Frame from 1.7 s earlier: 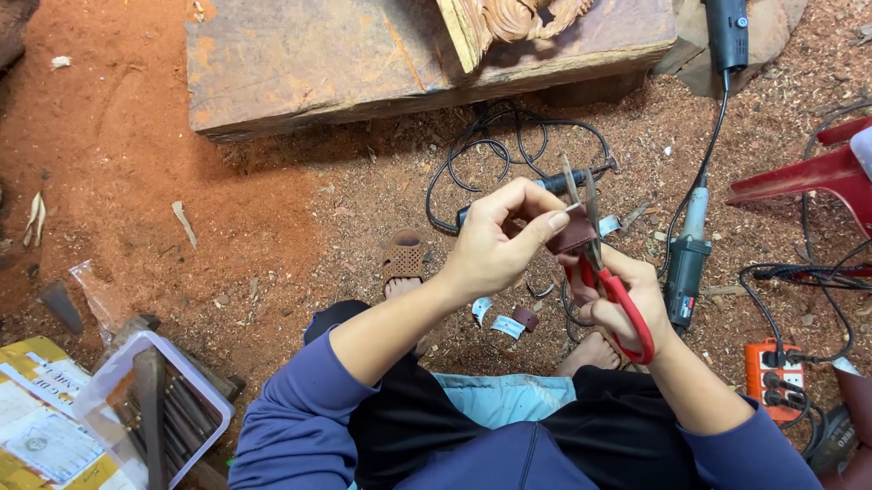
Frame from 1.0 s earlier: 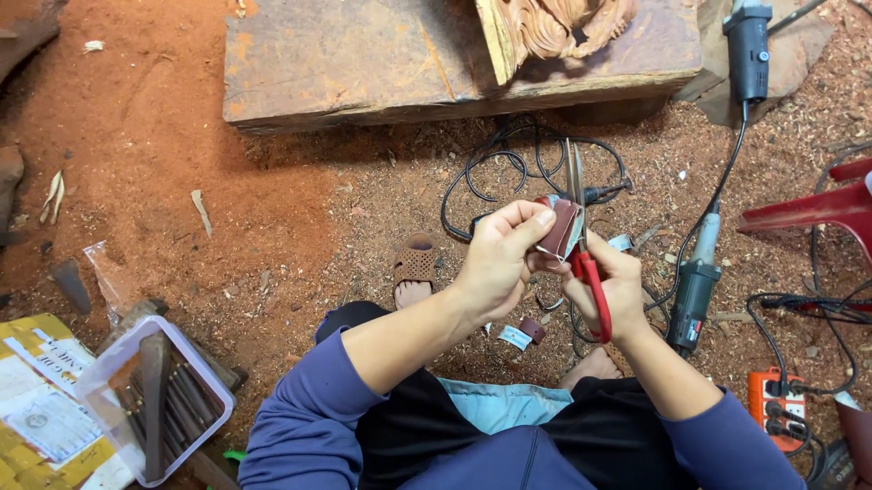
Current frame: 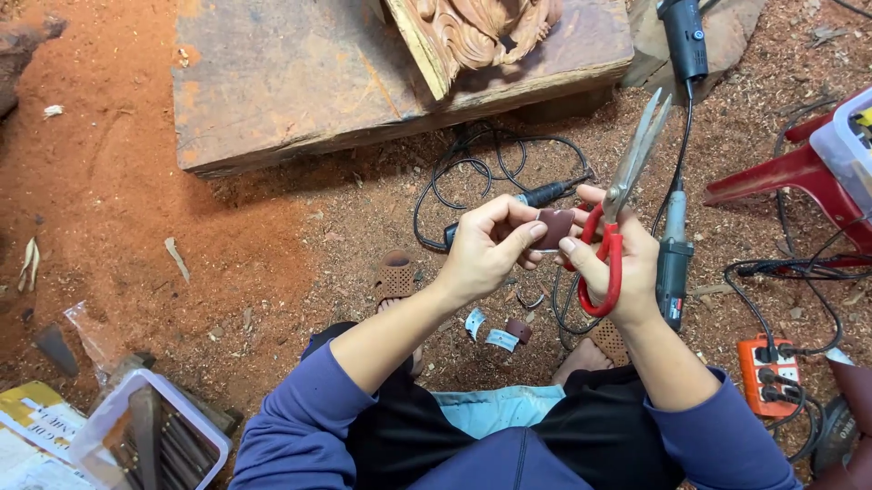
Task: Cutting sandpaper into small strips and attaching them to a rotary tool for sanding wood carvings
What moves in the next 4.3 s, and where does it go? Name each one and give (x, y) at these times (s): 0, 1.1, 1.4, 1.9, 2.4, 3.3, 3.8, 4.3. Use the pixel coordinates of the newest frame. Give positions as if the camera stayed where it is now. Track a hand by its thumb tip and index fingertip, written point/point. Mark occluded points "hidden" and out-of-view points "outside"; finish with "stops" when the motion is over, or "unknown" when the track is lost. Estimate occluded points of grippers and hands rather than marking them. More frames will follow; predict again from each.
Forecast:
red-handled scissors: (610, 218) (537, 259) (538, 260) (538, 258) (537, 262) (537, 260) (542, 255) (544, 255)
maroon sandpaper strip: (552, 229) (517, 187) (521, 195) (521, 195) (499, 178) (509, 203) (447, 172) (511, 181)
left hand: (539, 224)/(544, 213) (511, 195)/(503, 180) (515, 201)/(507, 195) (513, 198)/(505, 197) (497, 177)/(491, 179) (509, 199)/(501, 200) (451, 170)/(434, 171) (502, 187)/(488, 166)
right hand: (566, 242)/(588, 189) (524, 287)/(523, 233) (515, 294)/(508, 242) (536, 293)/(515, 248) (527, 302)/(514, 248) (542, 293)/(517, 253) (541, 280)/(530, 241) (535, 284)/(530, 228)

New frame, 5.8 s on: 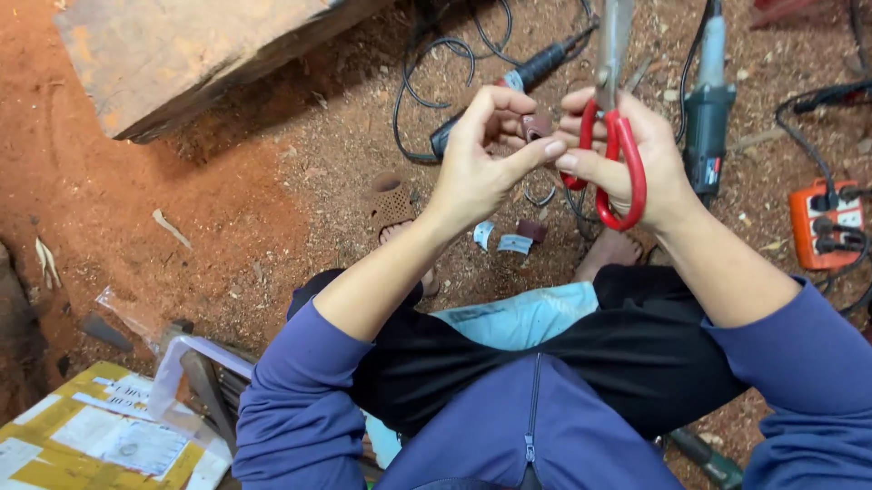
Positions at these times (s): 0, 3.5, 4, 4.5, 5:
red-handled scissors: (609, 112) hidden hidden outside outside
maroon sandpaper strip: (537, 129) (478, 186) stops
left hand: (555, 148)/(532, 112) (556, 480)/(539, 477) (566, 443)/(568, 435) (592, 164)/(583, 170) (611, 115)/(609, 111)

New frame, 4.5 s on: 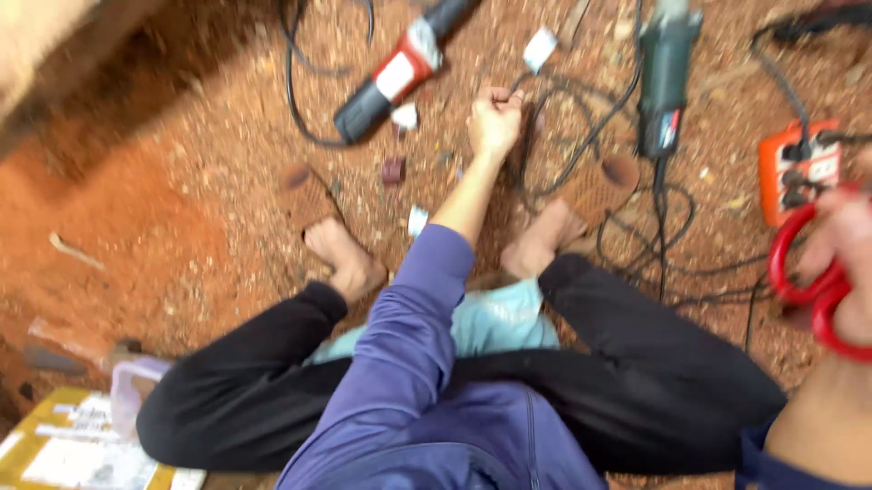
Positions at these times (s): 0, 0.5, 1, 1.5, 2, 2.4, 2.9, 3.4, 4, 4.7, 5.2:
red-handled scissors: (831, 272) (831, 159) (550, 190) (366, 453) (299, 428) (316, 310) (293, 290) (273, 281) (288, 231) (275, 284) (278, 294)
maroon sandpaper strip with pale blue backing: (540, 49) (543, 34) (461, 263) (309, 394) (258, 397) (288, 313) (262, 279) (223, 249) (313, 259) (263, 272) (257, 277)
left hand: (516, 95)/(507, 102) (526, 36)/(525, 28) (431, 335)/(443, 326) (269, 482)/(240, 431) outside (194, 415)/(187, 397) (179, 323)/(176, 278) (120, 268)/(127, 240) (240, 298)/(252, 279) (197, 353)/(180, 344) (194, 360)/(175, 345)
right hand: (850, 218)/(825, 202) (763, 193)/(781, 140) (519, 271)/(494, 176) (319, 450)/(275, 422) (265, 432)/(220, 377) (310, 339)/(255, 278) (274, 331)/(231, 251) (257, 327)/(214, 238) (290, 282)/(237, 189) (274, 327)/(218, 247) (258, 325)/(209, 240)

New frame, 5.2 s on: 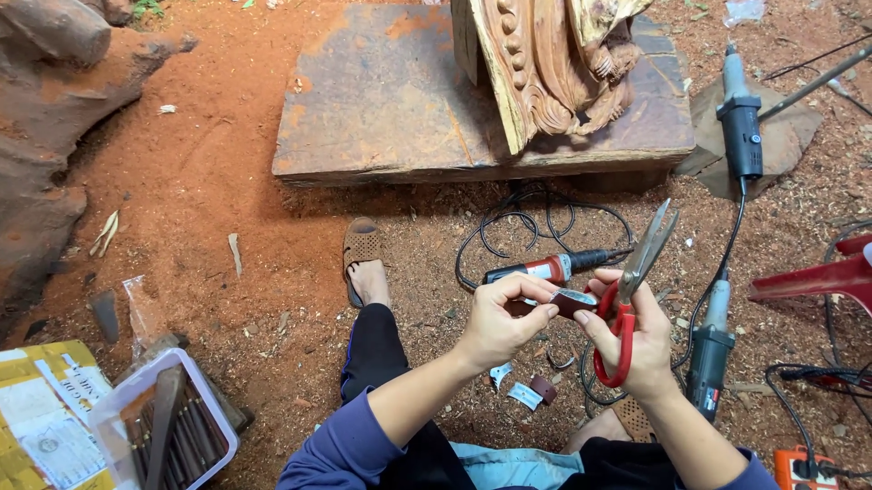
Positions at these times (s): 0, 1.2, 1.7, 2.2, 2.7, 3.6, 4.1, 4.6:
red-handled scissors: (623, 298) (606, 301) (559, 312) (559, 317) stops
maroon sandpaper strip with pale blue backing: (570, 302) (563, 303) (521, 261) (517, 267) stops
left hand: (556, 310)/(551, 300) (560, 309)/(558, 301) (518, 257)/(516, 257) (522, 266)/(525, 260) (521, 265)/(527, 259) (523, 265)/(530, 257) stops
right hand: (580, 314)/(604, 270) (569, 315)/(586, 274) (543, 342)/(544, 290) (545, 347)/(545, 296) (548, 349)/(544, 298) (543, 352)/(536, 294) (552, 355)/(539, 296) (547, 358)/(538, 300)

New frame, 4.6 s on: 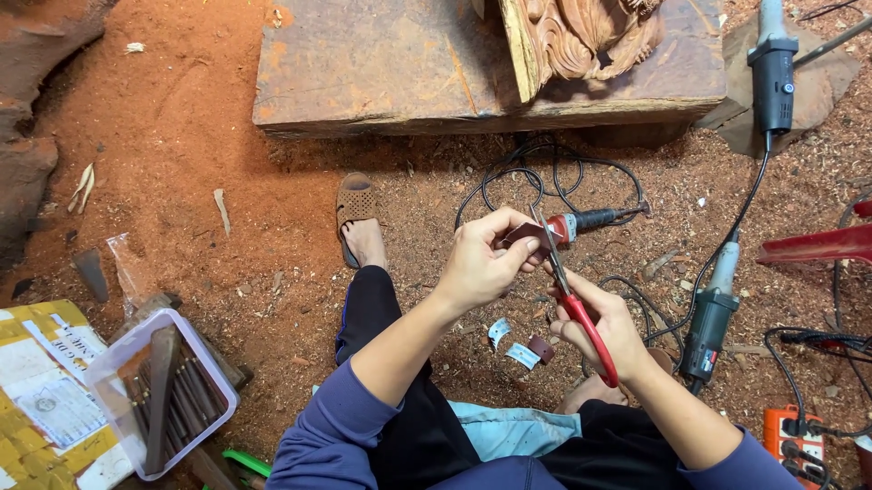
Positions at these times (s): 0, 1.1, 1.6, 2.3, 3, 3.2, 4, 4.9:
red-handled scissors: (564, 291) (568, 292) (569, 296) (587, 297) (594, 300) (588, 296) (598, 254) (611, 263)
maroon sandpaper strip with pale blue backing: (529, 237) (529, 237) (537, 244) (551, 251) (559, 264) (559, 273) (540, 245) (563, 266)
left hand: (533, 239)/(542, 231) (534, 236)/(534, 220) (540, 245)/(539, 236) (557, 252)/(547, 244) (558, 249)/(553, 243) (551, 257)/(547, 261) (532, 253)/(522, 241) (553, 274)/(549, 257)
right hand: (555, 329)/(548, 268) (574, 330)/(556, 267) (570, 339)/(552, 274) (582, 341)/(560, 283) (592, 343)/(565, 289) (586, 340)/(561, 283) (556, 259)/(583, 209) (578, 273)/(597, 223)

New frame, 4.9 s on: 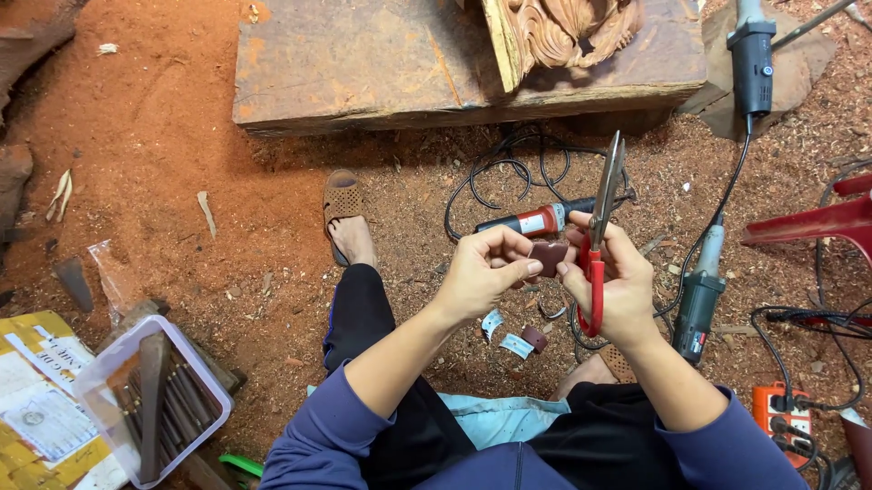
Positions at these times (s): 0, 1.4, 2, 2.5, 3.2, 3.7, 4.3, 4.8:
red-handled scissors: (594, 252) (535, 270) (543, 269) (536, 269) (536, 271) (555, 264) (546, 273) (546, 269)
maroon sandpaper strip with pale blue backing: (548, 257) (516, 214) (496, 199) (508, 214) (436, 187) (479, 203) (511, 217) (513, 218)
left hand: (538, 265)/(533, 248) (511, 217)/(502, 221) (492, 206)/(488, 206) (505, 219)/(496, 219) (433, 182)/(433, 178) (468, 204)/(462, 202) (508, 219)/(495, 207) (508, 218)/(497, 207)
right hand: (562, 263)/(579, 212) (524, 298)/(506, 258) (527, 303)/(515, 245) (534, 305)/(513, 249) (536, 306)/(510, 259) (562, 314)/(528, 252) (539, 302)/(531, 233) (546, 300)/(530, 239)

